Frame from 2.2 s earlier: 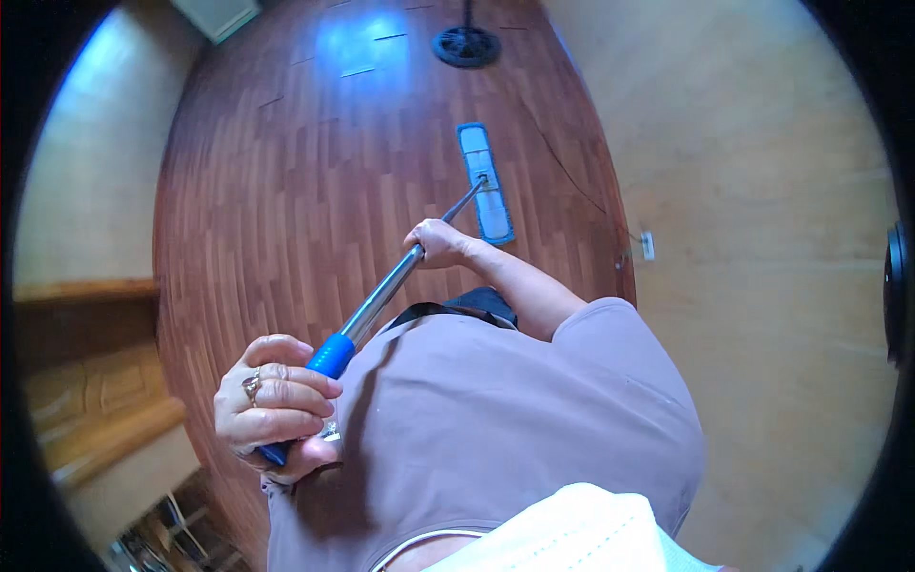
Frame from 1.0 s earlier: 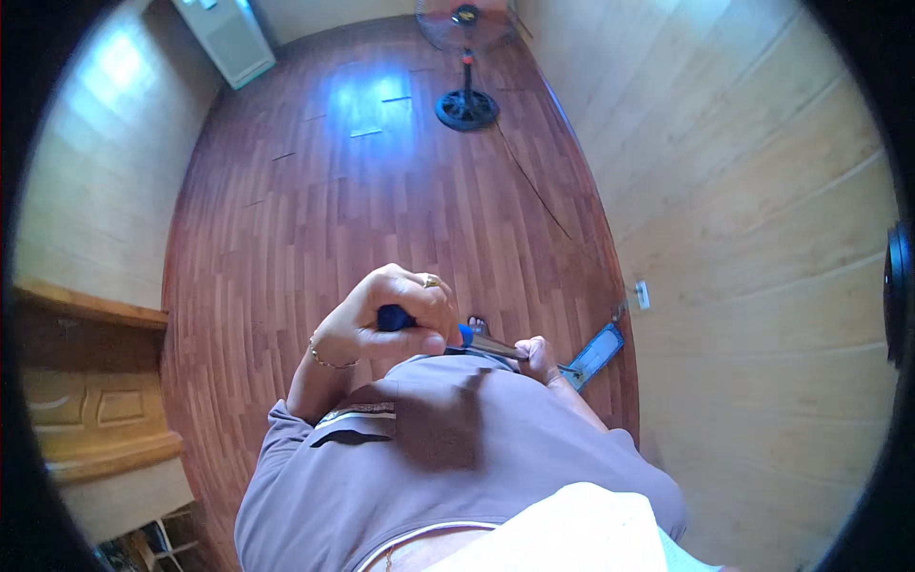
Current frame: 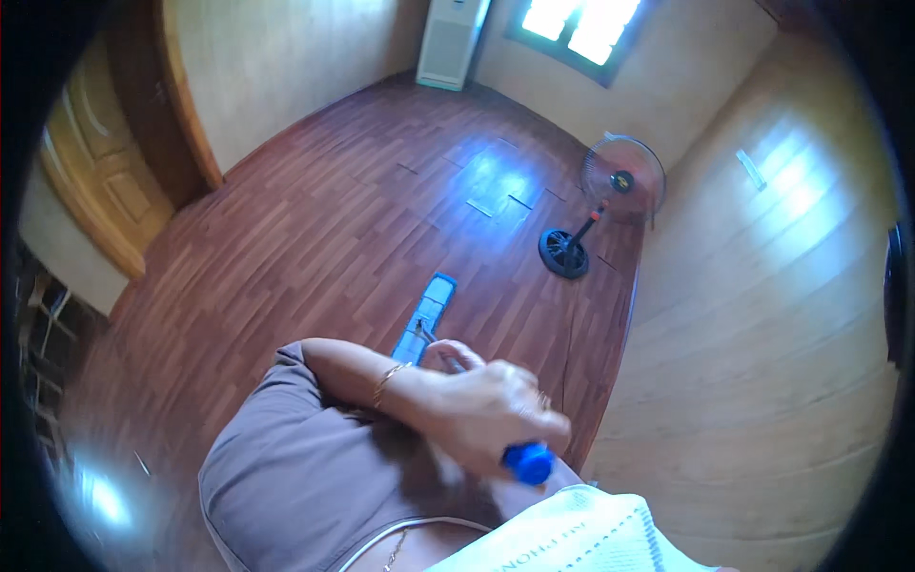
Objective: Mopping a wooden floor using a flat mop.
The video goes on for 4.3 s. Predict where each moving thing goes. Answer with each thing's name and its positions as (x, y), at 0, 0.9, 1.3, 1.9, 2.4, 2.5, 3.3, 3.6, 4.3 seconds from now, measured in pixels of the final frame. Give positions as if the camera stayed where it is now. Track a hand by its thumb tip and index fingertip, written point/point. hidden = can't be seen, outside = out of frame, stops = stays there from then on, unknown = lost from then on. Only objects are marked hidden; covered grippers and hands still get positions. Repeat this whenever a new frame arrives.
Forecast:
blue flat mop with metal handle: (433, 340) (503, 369) (391, 358) (302, 422) (291, 421) (301, 409) (519, 290) (549, 289) (494, 223)
left hand: (522, 472)/(549, 444) (476, 379)/(466, 372) (443, 393)/(437, 388) (321, 425)/(310, 423) (299, 428)/(294, 427) (311, 417)/(306, 415) (542, 335)/(543, 328) (569, 341)/(567, 335) (502, 263)/(507, 260)
right hand: (434, 378)/(430, 361) (596, 481)/(628, 448) (637, 457)/(661, 422) (407, 403)/(401, 398) (354, 391)/(350, 384) (380, 380)/(375, 373) (661, 352)/(656, 349) (665, 371)/(663, 368) (552, 267)/(556, 265)

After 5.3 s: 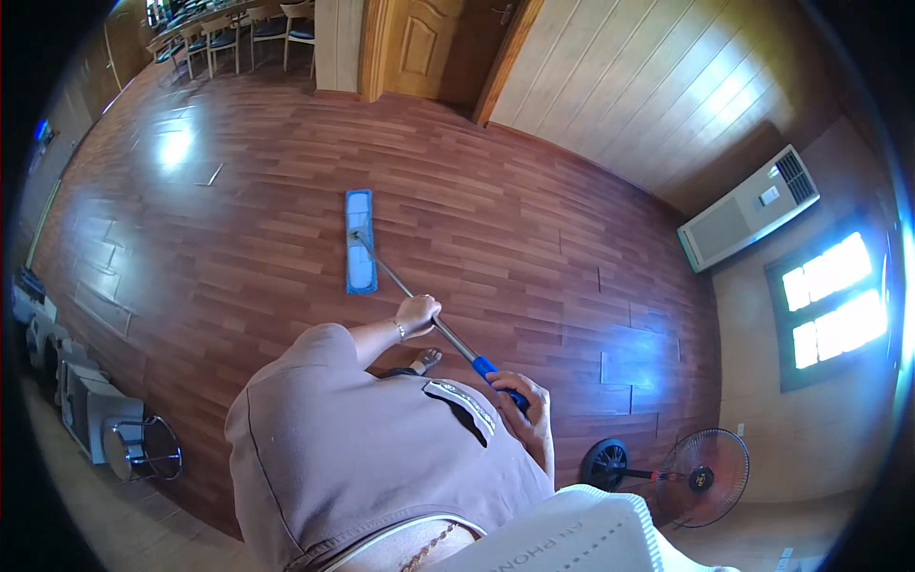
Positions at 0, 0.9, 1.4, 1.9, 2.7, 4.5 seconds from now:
blue flat mop with metal handle: (405, 290) (459, 400) (388, 348) (275, 304) (198, 400) (282, 329)
left hand: (441, 319)/(431, 317) (496, 447)/(498, 445) (437, 388)/(440, 384) (332, 325)/(327, 323) (249, 385)/(243, 393) (227, 437)/(224, 437)
right hand: (501, 397)/(497, 385) (554, 540)/(549, 531) (414, 513)/(432, 500) (310, 413)/(309, 400) (263, 408)/(262, 408) (284, 337)/(293, 340)

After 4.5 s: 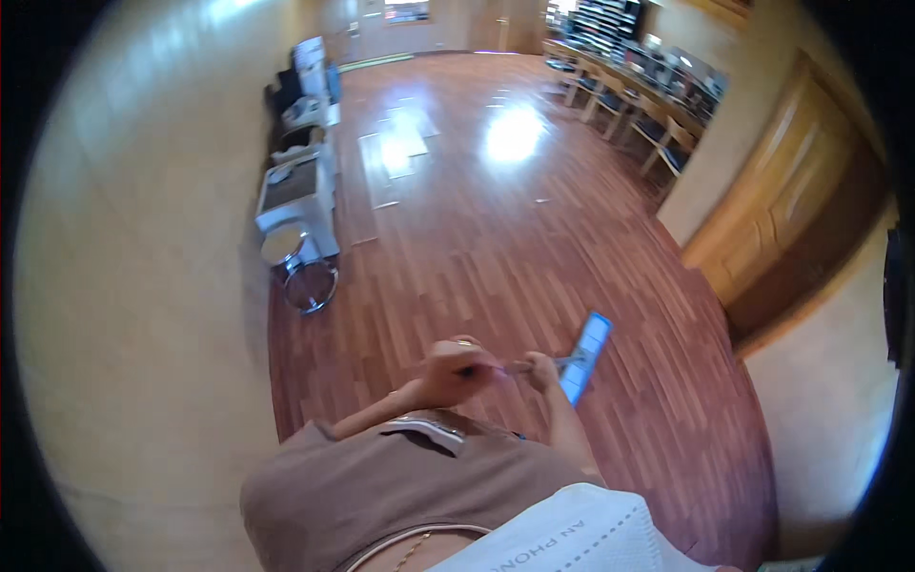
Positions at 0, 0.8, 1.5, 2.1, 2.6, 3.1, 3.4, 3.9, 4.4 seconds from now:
blue flat mop with metal handle: (558, 362) (639, 493) outside (581, 512) (572, 439) (522, 386) (542, 386) (626, 462) (593, 550)
left hand: (496, 374)/(494, 371) (586, 479)/(588, 475) (591, 538)/(590, 523) (607, 512)/(594, 495) (561, 485)/(545, 457) (494, 472)/(483, 449) (520, 431)/(512, 413) (585, 392)/(576, 399) (626, 452)/(609, 452)
right hand: (523, 360)/(524, 368) (596, 471)/(603, 483) (562, 545)/(556, 556) (564, 507)/(564, 516) (519, 415)/(531, 415) (487, 379)/(488, 377) (530, 380)/(534, 381) (574, 432)/(580, 432) (561, 505)/(563, 508)

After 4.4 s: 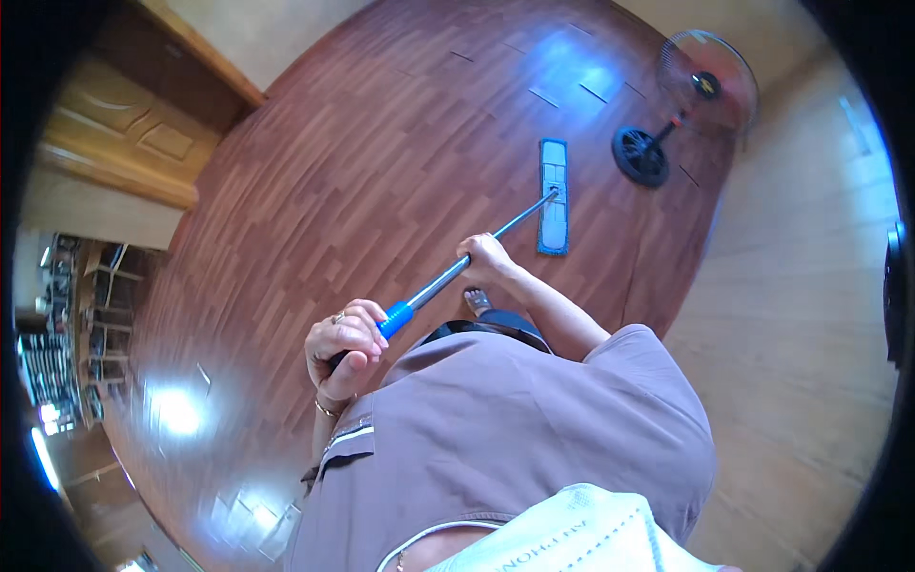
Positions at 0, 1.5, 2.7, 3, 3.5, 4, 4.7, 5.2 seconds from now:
blue flat mop with metal handle: (499, 233) (521, 262) (557, 373) (549, 440) (549, 489) (537, 485) (468, 369) (563, 190)
left hand: (362, 363)/(375, 357) (611, 316)/(497, 468) (535, 306)/(529, 312) (524, 379)/(523, 385) (529, 445)/(525, 446) (518, 461)/(516, 462) (477, 312)/(474, 324) (595, 180)/(590, 178)
right hand: (464, 267)/(466, 263) (487, 275)/(494, 266) (800, 398)/(790, 373) (771, 411)/(756, 401) (634, 470)/(629, 453) (592, 470)/(594, 457) (633, 310)/(635, 300) (779, 198)/(768, 179)

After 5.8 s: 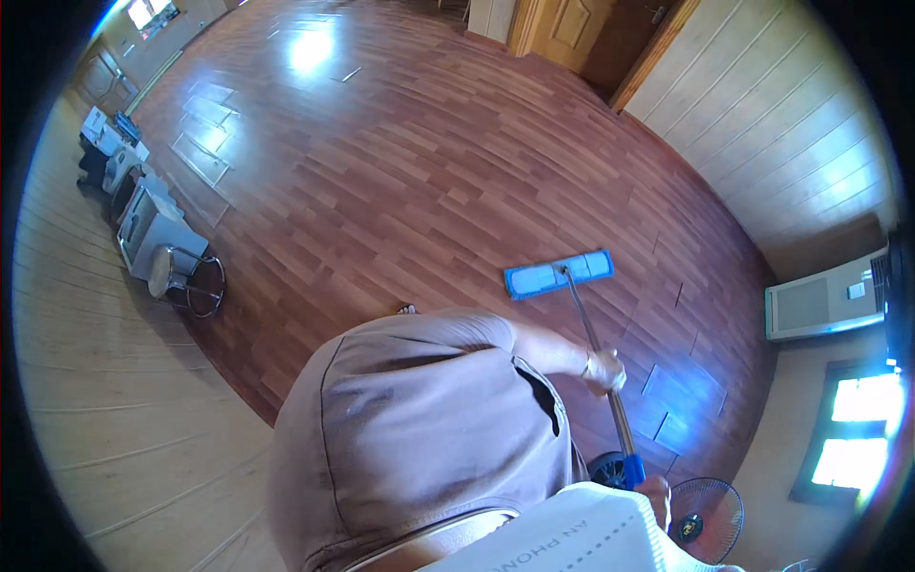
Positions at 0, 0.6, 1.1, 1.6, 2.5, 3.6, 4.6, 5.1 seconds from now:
blue flat mop with metal handle: (593, 342) (463, 181) (329, 185) (286, 260) (416, 233) (472, 225) (615, 366) (659, 347)
left hand: (600, 393)/(605, 388) (494, 224)/(493, 219) (372, 213)/(361, 210) (335, 267)/(325, 272) (449, 267)/(428, 265) (369, 271)/(352, 243) (672, 280)/(680, 274) (720, 262)/(720, 252)
right hand: (635, 524)/(631, 514) (494, 260)/(499, 259) (377, 246)/(378, 236) (372, 277)/(371, 276) (383, 417)/(405, 370) (446, 240)/(447, 236) (564, 363)/(566, 377) (603, 347)/(600, 359)

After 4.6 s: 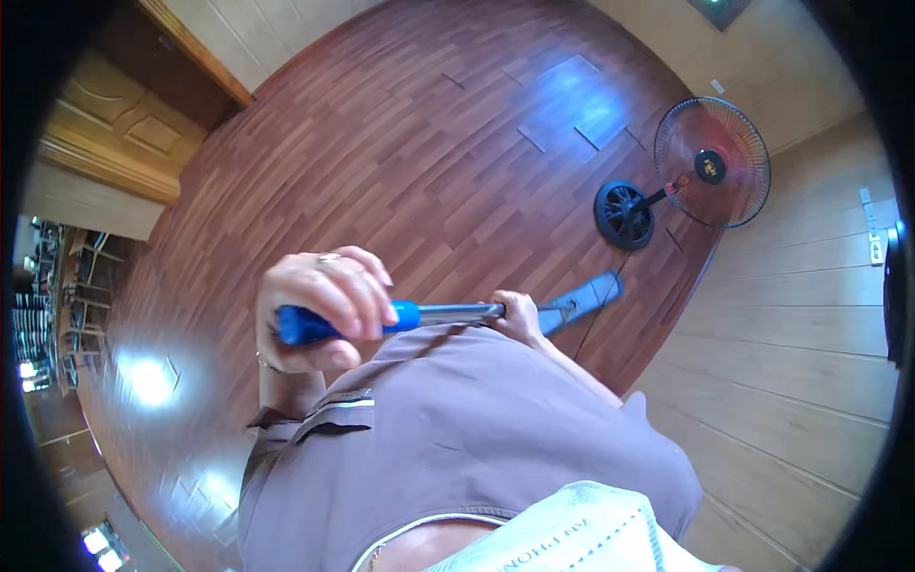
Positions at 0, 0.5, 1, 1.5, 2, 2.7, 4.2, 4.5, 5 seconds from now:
blue flat mop with metal handle: (489, 310) (488, 250) (494, 150) (433, 154) (323, 275) (314, 394) (551, 194) (475, 253) (411, 266)
left hand: (353, 376)/(354, 335) (336, 297)/(332, 257) (465, 216)/(448, 199) (452, 217)/(439, 209) (392, 345)/(373, 349) outside (561, 262)/(544, 259) (577, 394)/(511, 392) (512, 238)/(491, 236)
right hand: (483, 309)/(499, 310) (480, 265)/(493, 269) (487, 176)/(496, 169) (438, 161)/(432, 161) (334, 281)/(332, 281) (353, 437)/(347, 432) (530, 205)/(539, 203) (463, 258)/(471, 250) (527, 217)/(489, 161)

